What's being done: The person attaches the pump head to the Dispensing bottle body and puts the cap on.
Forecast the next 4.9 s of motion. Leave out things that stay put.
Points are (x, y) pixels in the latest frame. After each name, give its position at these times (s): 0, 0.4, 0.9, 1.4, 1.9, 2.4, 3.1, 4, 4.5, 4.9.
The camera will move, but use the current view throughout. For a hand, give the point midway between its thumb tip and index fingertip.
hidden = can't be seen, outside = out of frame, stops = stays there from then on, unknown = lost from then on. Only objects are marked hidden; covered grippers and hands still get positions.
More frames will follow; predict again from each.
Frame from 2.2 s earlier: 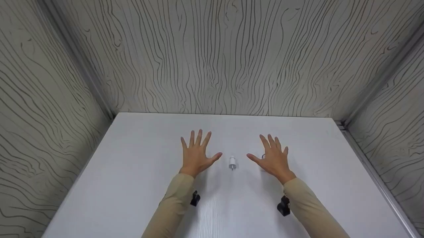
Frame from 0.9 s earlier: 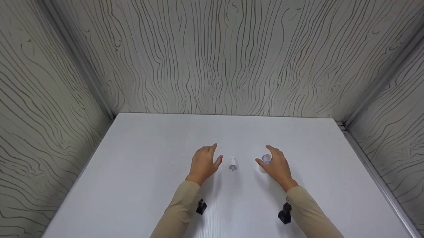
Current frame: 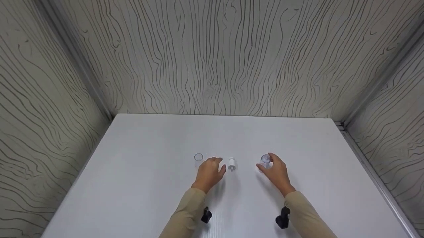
clear dispensing bottle body: (265, 161) (265, 162) (265, 162) (265, 162) (265, 163) (265, 164) (259, 166) (255, 167) stops
left hand: (228, 168) (230, 171) (231, 173) (233, 172) (234, 170) stops
right hand: (268, 166) (268, 169) (268, 170) (269, 171) (269, 171) (269, 172) (262, 175) (259, 176) stops

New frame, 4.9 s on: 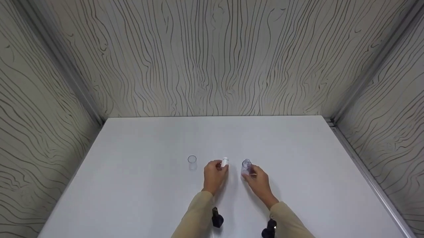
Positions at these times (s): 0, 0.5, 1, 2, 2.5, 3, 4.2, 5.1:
white pump head: (225, 162) (223, 163) (219, 165) (217, 165) (215, 163) (214, 163) (214, 161) (214, 159)
clear dispensing bottle body: (246, 167) (244, 169) (243, 171) (237, 171) (234, 171) (233, 171) (230, 173) (229, 173)
left hand: (230, 170) (228, 170) (225, 172) (223, 172) (221, 170) stops
right hand: (250, 175) (248, 177) (246, 178) (241, 179) (239, 179) (238, 180) stops

